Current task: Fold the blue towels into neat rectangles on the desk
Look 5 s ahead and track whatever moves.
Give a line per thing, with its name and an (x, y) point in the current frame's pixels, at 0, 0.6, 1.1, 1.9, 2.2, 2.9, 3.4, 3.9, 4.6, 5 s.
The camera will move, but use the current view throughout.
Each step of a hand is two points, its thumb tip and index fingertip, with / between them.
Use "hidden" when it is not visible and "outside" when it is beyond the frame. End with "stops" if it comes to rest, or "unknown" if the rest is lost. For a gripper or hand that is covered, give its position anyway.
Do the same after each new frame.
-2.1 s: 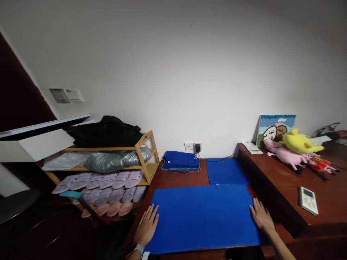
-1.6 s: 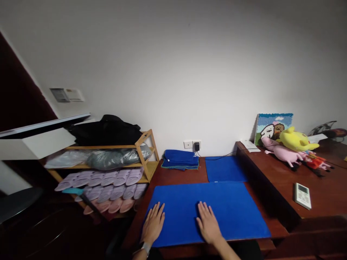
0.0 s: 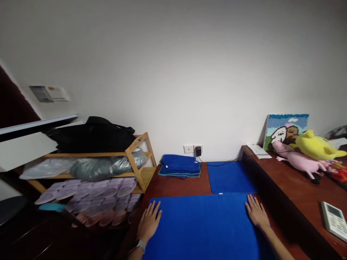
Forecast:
blue towel: (206, 227) (208, 230) (207, 229) (209, 230) (207, 230) (205, 228) (206, 230) (206, 230) (203, 232) (201, 233)
left hand: (159, 211)/(158, 202) (161, 208)/(160, 199) (160, 207)/(159, 198) (161, 208)/(160, 198) (160, 208)/(160, 198) (161, 207)/(161, 198) (162, 218)/(161, 206) (160, 217)/(159, 206) (168, 232)/(167, 218) (169, 232)/(168, 217)
right hand: (246, 205)/(248, 196) (209, 204)/(210, 193) (231, 206)/(232, 196) (190, 208)/(190, 196) (208, 207)/(209, 196) (236, 202)/(237, 193) (199, 211)/(200, 200) (251, 207)/(250, 198) (214, 226)/(215, 212) (256, 222)/(256, 211)

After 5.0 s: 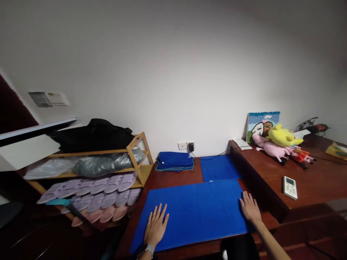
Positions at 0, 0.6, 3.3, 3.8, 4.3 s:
blue towel: (194, 214) (196, 213) (167, 222) (164, 220) (168, 219)
right hand: (239, 200)/(240, 193) (225, 216)/(225, 204) (150, 196)/(148, 197) (153, 191)/(151, 192) (171, 183)/(170, 183)

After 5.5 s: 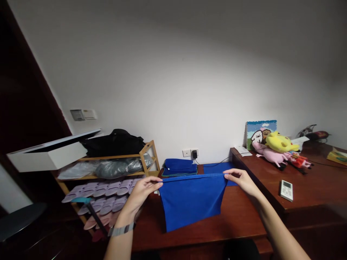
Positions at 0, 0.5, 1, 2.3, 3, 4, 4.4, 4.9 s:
blue towel: (193, 200) (194, 209) (196, 207) (196, 206) (188, 209) (185, 214) (186, 213) (186, 217)
left hand: (163, 183)/(161, 181) (164, 183)/(162, 182) (164, 189)/(164, 189) (159, 197)/(161, 200) (161, 211)/(161, 214) (158, 237)/(159, 237) (169, 221)/(174, 219) (200, 218)/(201, 206)
right hand: (225, 176)/(223, 173) (227, 176)/(223, 174) (228, 180)/(227, 179) (232, 184)/(231, 185) (189, 180)/(186, 180) (207, 230)/(206, 217) (206, 231)/(206, 219) (203, 196)/(204, 189)

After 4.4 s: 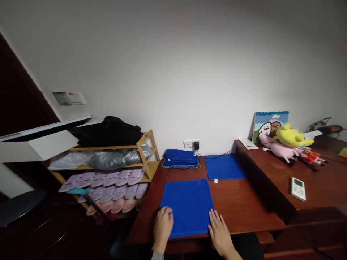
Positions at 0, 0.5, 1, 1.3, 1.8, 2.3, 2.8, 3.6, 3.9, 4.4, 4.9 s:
left hand: (170, 214)/(174, 212) (202, 211)/(202, 199) (200, 195)/(201, 188) (198, 192)/(198, 185) (172, 191)/(168, 186) (201, 190)/(199, 183) (173, 191)/(169, 185) (202, 190)/(200, 183) (182, 190)/(178, 184) (175, 192)/(171, 186) (199, 199)/(197, 189)
right hand: (208, 225)/(208, 212) (205, 189)/(205, 182) (204, 189)/(205, 181) (204, 190)/(206, 183) (204, 189)/(206, 182) (204, 189)/(206, 182) (204, 189)/(206, 182) (204, 189)/(205, 182) (204, 188)/(206, 181) (204, 191)/(206, 184) (204, 192)/(206, 184)

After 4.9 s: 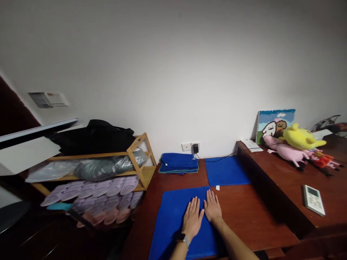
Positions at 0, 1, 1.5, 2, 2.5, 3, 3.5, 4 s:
left hand: (200, 210)/(198, 198) (171, 219)/(166, 209) (205, 221)/(203, 208) (167, 231)/(161, 220) (165, 233)/(160, 221) (172, 229)/(168, 217) (188, 223)/(184, 210) (166, 226)/(159, 214)
right hand: (205, 201)/(207, 192) (206, 214)/(209, 203) (208, 221)/(210, 208) (208, 224)/(210, 210) (208, 230)/(211, 216) stops

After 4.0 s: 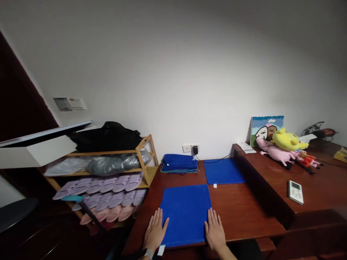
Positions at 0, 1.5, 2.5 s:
left hand: (167, 219)/(161, 209) (174, 198)/(170, 191) (173, 198)/(169, 191)

